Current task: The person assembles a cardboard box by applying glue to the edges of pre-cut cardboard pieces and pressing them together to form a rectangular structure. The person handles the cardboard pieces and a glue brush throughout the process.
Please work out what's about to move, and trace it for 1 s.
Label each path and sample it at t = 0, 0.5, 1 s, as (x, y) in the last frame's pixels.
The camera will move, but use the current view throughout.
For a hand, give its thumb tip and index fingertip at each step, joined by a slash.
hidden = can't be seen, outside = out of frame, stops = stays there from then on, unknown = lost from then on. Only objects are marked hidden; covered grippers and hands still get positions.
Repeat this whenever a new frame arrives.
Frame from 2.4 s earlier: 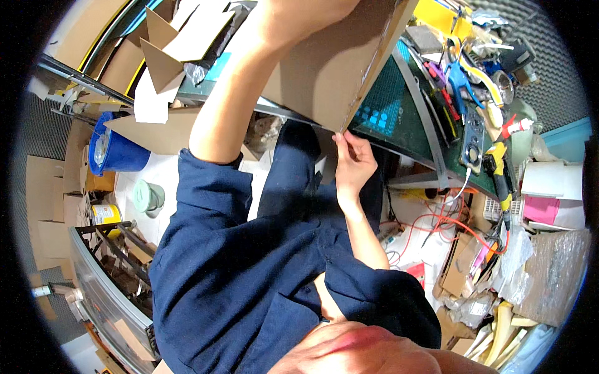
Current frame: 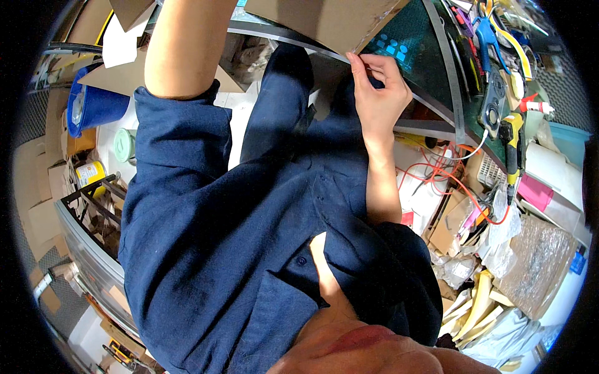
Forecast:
glued brown cardboard assembly: (337, 15) (335, 18) outside
right hand: (352, 57)/(363, 61) (352, 57)/(366, 57) (387, 47)/(404, 34)

